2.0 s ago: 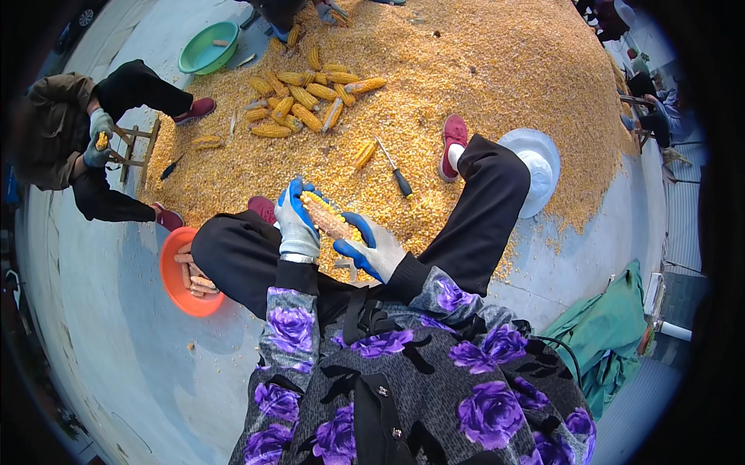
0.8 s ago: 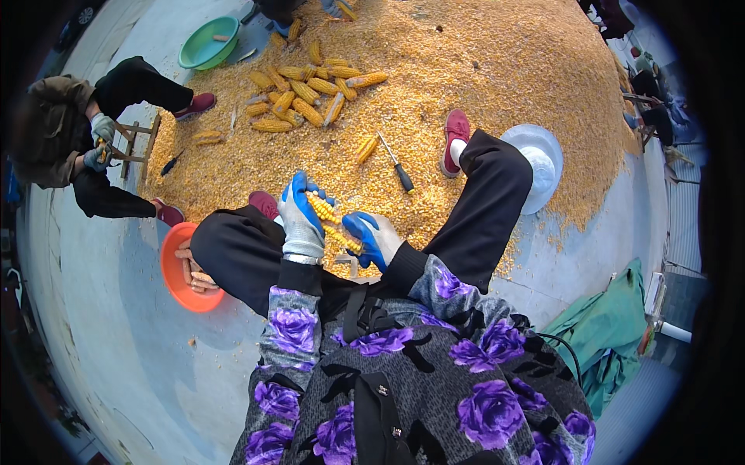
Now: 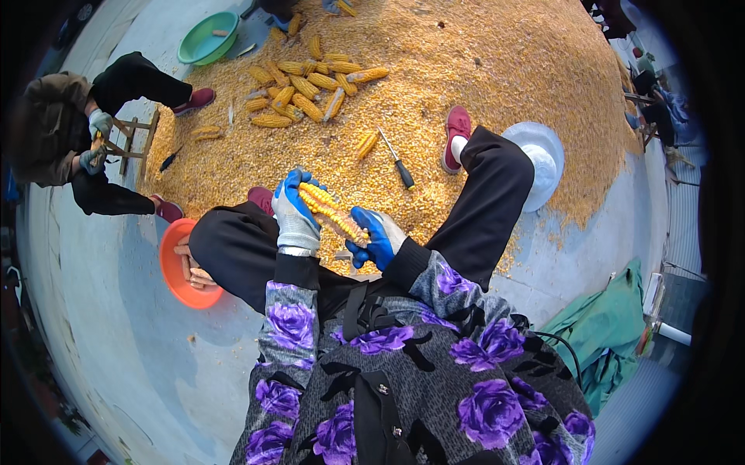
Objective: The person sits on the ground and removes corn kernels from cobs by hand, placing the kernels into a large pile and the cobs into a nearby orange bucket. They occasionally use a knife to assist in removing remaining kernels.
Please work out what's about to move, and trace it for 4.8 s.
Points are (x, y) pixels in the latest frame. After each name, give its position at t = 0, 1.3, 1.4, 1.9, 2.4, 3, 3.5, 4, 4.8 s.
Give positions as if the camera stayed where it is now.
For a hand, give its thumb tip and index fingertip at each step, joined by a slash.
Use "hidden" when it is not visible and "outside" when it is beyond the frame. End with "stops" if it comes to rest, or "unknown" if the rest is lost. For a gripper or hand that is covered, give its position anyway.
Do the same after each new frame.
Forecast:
partly shelled corn cob: (333, 215) (338, 199) (343, 194) (348, 201) (337, 198) (331, 204) (336, 208) (330, 208) (355, 194)
left hand: (294, 171)/(304, 177) (303, 165)/(315, 171) (316, 168)/(316, 170) (308, 167)/(311, 165) (307, 156)/(322, 170) (302, 165)/(319, 169) (295, 162)/(320, 171) (285, 166)/(306, 170) (305, 174)/(311, 164)
right hand: (349, 222)/(345, 226) (344, 211)/(347, 217) (340, 205)/(346, 210) (364, 198)/(352, 217) (342, 216)/(337, 207) (339, 220)/(341, 193) (351, 198)/(328, 204) (342, 203)/(322, 200) (372, 189)/(342, 201)

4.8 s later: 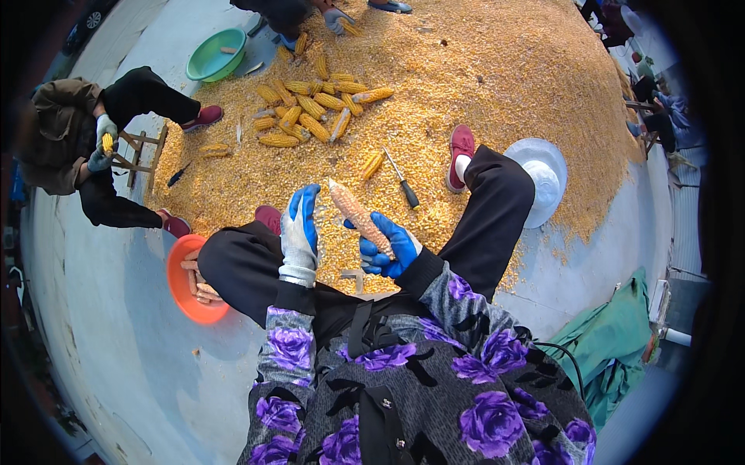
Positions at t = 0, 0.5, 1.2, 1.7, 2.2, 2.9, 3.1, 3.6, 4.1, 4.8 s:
partly shelled corn cob: (360, 217) (284, 181) hidden hidden hidden hidden hidden hidden hidden hidden
yellow corn cob with stripped rows: (372, 165) (372, 165) (372, 165) (372, 165) (364, 191) (334, 236) (343, 254) (348, 257) (344, 255) (338, 256)
left hand: (311, 198)/(317, 188) (240, 193)/(244, 176) (146, 275)/(128, 272) (303, 176)/(294, 162) (316, 170)/(309, 154) (328, 209)/(332, 201) (330, 227)/(337, 218) (318, 215)/(342, 205) (316, 208)/(326, 205) (302, 224)/(338, 227)
right hand: (377, 212)/(347, 224) (392, 188)/(372, 201) (400, 207)/(394, 216) (379, 204)/(385, 199) (369, 199)/(375, 194) (348, 215)/(328, 215) (353, 231)/(330, 243) (360, 240)/(338, 248) (344, 239)/(333, 229) (330, 267)/(336, 247)

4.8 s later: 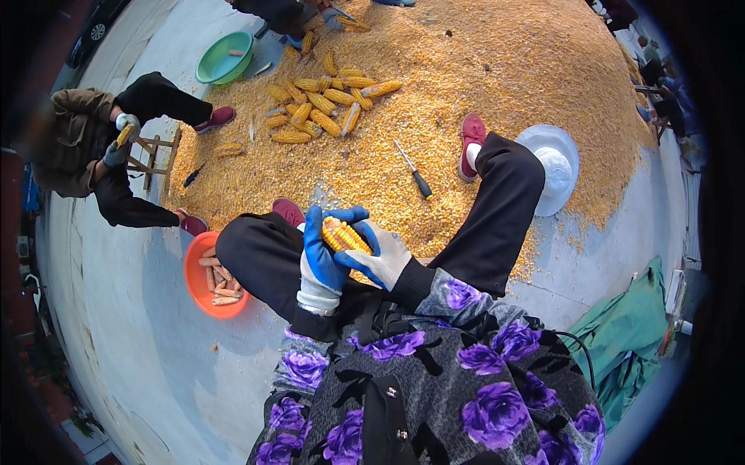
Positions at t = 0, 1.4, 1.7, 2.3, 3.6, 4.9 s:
yellow corn cob with stripped rows: (349, 242) (343, 245) (328, 240) (333, 237) (316, 235) (330, 230)
left hand: (314, 213)/(349, 214) (306, 206)/(330, 215) (287, 203)/(317, 216) (295, 203)/(318, 212) (271, 183)/(289, 208) (291, 184)/(308, 204)
right hand: (341, 254)/(348, 235) (333, 236)/(324, 229) (334, 229)/(323, 238) (330, 243)/(336, 232) (338, 225)/(328, 247) (343, 225)/(341, 240)

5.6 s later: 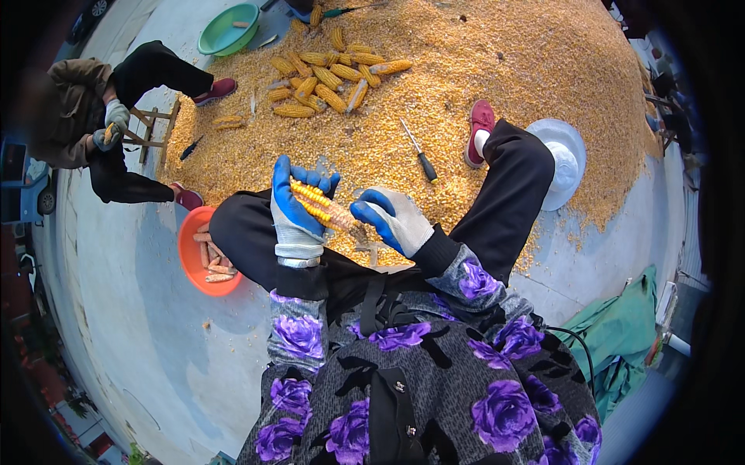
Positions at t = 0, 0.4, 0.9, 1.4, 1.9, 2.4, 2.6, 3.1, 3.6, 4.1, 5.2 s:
yellow corn cob with stripped rows: (327, 208) (327, 207) (336, 191) (342, 186) (346, 192) (354, 188) (351, 195) (338, 211) (343, 206) (340, 208) (342, 200)
left hand: (280, 160)/(296, 180) (283, 158)/(299, 180) (298, 159)/(325, 162) (333, 160)/(321, 154) (333, 171)/(324, 159) (344, 182)/(328, 164) (330, 184)/(328, 172) (318, 180)/(325, 186) (323, 176)/(323, 184) (318, 175)/(319, 183) (335, 169)/(312, 167)
right hand: (356, 209)/(363, 214) (362, 204)/(361, 208) (346, 200)/(336, 194) (355, 195)/(347, 187) (362, 209)/(354, 198) (366, 197)/(354, 194) (366, 200)/(349, 200) (347, 216)/(350, 227) (361, 203)/(364, 203) (357, 215)/(361, 215) (352, 203)/(341, 205)

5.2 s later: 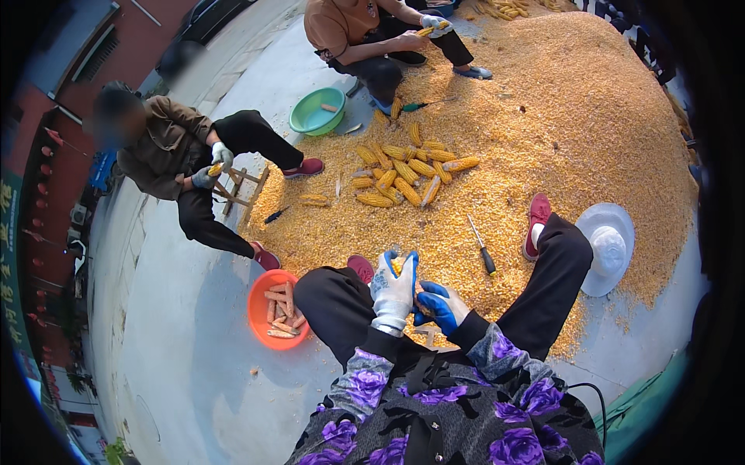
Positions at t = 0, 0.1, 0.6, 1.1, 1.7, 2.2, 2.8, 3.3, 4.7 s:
yellow corn cob with stripped rows: (411, 286) (415, 294) (421, 299) (420, 296) (424, 296) (432, 294) stops
left hand: (408, 259)/(389, 255) (408, 270)/(398, 260) (422, 277)/(400, 276) (420, 279)/(402, 272) (420, 289)/(416, 271) (418, 285)/(417, 262) (416, 280)/(414, 265) (418, 286)/(416, 263) (433, 272)/(412, 259)
right hand: (419, 289)/(410, 290) (419, 296)/(412, 301) (424, 297)/(421, 305) (424, 297)/(420, 303) (427, 296)/(423, 294) (432, 290)/(425, 286) (446, 284)/(432, 295) (434, 292)/(434, 303) (438, 281)/(418, 285)

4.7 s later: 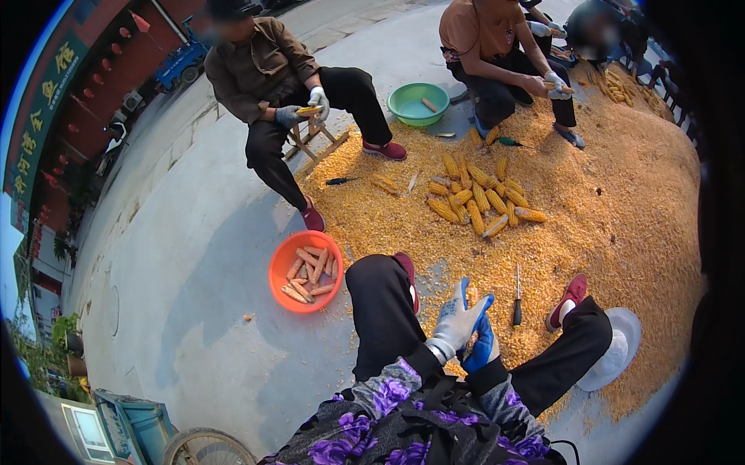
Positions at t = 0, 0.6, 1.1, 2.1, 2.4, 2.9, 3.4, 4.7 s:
yellow corn cob with stripped rows: (473, 320) (481, 320) (480, 311) (475, 303) (485, 286) (307, 250) hidden hidden
left hand: (484, 303)/(469, 283) (488, 307)/(476, 298) (463, 271)/(468, 281) (452, 273)/(451, 279) (463, 308)/(454, 306) (468, 314)/(460, 306) (473, 218)/(463, 208) (484, 238)/(475, 232)
right hand: (484, 313)/(464, 309) (492, 321)/(471, 330) (496, 310)/(465, 317) (495, 296)/(461, 303) (492, 276)/(491, 284) (405, 195)/(417, 191) (525, 263)/(527, 272) (476, 338)/(485, 331)

